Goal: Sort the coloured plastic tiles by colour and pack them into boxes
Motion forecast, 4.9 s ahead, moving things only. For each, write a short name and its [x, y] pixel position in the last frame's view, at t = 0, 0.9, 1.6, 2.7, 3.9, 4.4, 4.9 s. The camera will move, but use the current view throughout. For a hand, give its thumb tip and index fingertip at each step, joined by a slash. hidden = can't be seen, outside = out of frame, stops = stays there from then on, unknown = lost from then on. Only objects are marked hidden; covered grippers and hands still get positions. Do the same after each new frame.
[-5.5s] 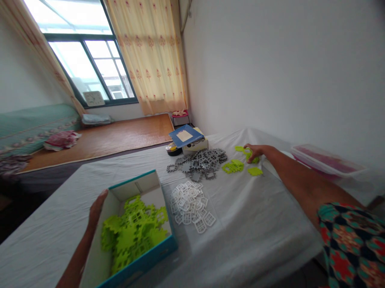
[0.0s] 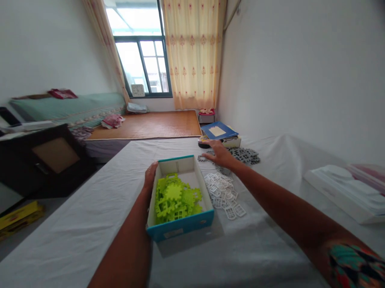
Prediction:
teal shoebox: hidden [182, 204] [183, 223] [198, 193] [315, 151] stops
blue shoebox lid: [218, 130] [183, 164] [181, 194] [200, 176] [320, 142] stops
right hand: [204, 156]/[203, 144] [208, 167]/[198, 162] [211, 209]/[204, 189] [234, 179]/[225, 166] [348, 137]/[355, 135] [308, 144]/[313, 147] unknown

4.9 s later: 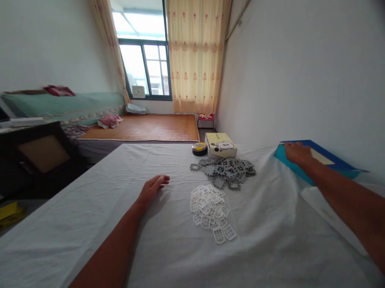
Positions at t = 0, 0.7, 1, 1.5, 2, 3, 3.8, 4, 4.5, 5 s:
round black tin: [200, 150] [197, 151] [184, 162] [175, 180] [178, 187] [184, 190] [180, 184] [182, 188] [183, 191] [185, 194]
round yellow tin lid: [200, 146] [196, 147] [181, 158] [214, 181] [259, 208] stops
left hand: [165, 177]/[169, 179] [168, 180]/[172, 182] [172, 181]/[167, 169] [179, 192]/[169, 167] [180, 198]/[174, 173] [186, 205]/[182, 176] [184, 197]/[179, 173] [183, 201]/[180, 177] [184, 204]/[182, 179] [185, 208]/[184, 181]

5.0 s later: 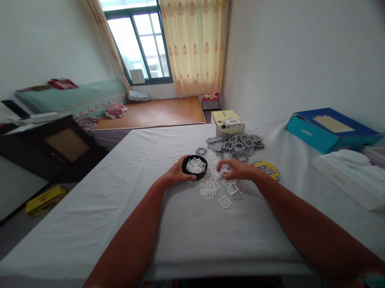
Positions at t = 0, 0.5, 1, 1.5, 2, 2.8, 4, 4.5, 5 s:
round black tin: [194, 167] [194, 169] [189, 166] [159, 150] [179, 155] [197, 171] stops
bunch of white tiles: [218, 180] [206, 183] [210, 188] [210, 188] [214, 191] [219, 192] [228, 195] [213, 192] [213, 196]
left hand: [195, 178]/[193, 156] [196, 180]/[194, 156] [187, 177]/[186, 155] [167, 154]/[152, 148] [184, 163]/[173, 148] [194, 185]/[195, 158] [187, 157]/[193, 157] [187, 157]/[193, 157] [190, 160]/[195, 158]
right hand: [224, 176]/[218, 173] [192, 162]/[189, 157] [214, 167]/[209, 167] [179, 154]/[176, 152] [209, 201]/[198, 183] [220, 195]/[217, 186] [234, 181]/[236, 174] [210, 203]/[206, 185] [209, 199]/[210, 194]

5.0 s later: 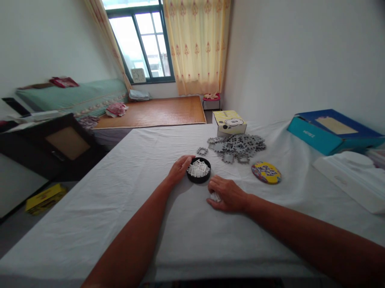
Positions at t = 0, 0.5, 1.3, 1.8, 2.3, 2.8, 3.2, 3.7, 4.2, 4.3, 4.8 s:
round yellow tin lid: [266, 172] [266, 172] [266, 172] [266, 172] [266, 172] [266, 172] [266, 172] [268, 174] [216, 166] [198, 166] [196, 162]
bunch of white tiles: [215, 196] [200, 169] [200, 169] [200, 169] [200, 169] [204, 167] [203, 166] [203, 165] [201, 165] hidden hidden
left hand: [191, 160]/[196, 157] [193, 159]/[197, 157] [197, 163]/[202, 159] [187, 173]/[188, 169] [191, 162]/[192, 157] [199, 176]/[201, 172] [196, 168]/[197, 162] [201, 168]/[200, 156] [200, 182]/[195, 155] [199, 182]/[195, 155] [198, 178]/[193, 152]
right hand: [210, 200]/[211, 194] [210, 167]/[214, 167] [207, 164]/[202, 163] [236, 196]/[230, 187] [223, 200]/[214, 189] [214, 181]/[215, 175] [227, 160]/[226, 157] [258, 181]/[249, 166] [218, 178]/[205, 154] [203, 177]/[189, 153] [192, 177]/[187, 158]

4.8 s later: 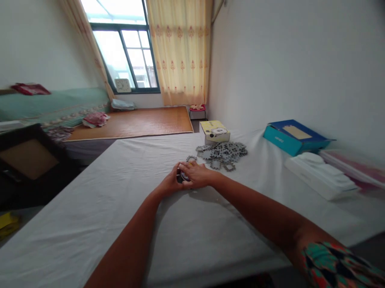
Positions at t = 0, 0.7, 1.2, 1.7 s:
round black tin: [184, 175] [274, 150] [277, 155] [277, 155]
round yellow tin lid: [186, 170] [274, 145] [278, 151] [278, 151]
left hand: [189, 186]/[183, 161] [187, 177]/[185, 168] [185, 177]/[186, 170] [183, 179]/[187, 172]
right hand: [183, 186]/[178, 167] [265, 153]/[266, 141] [227, 139]/[230, 129] [219, 130]/[223, 136]

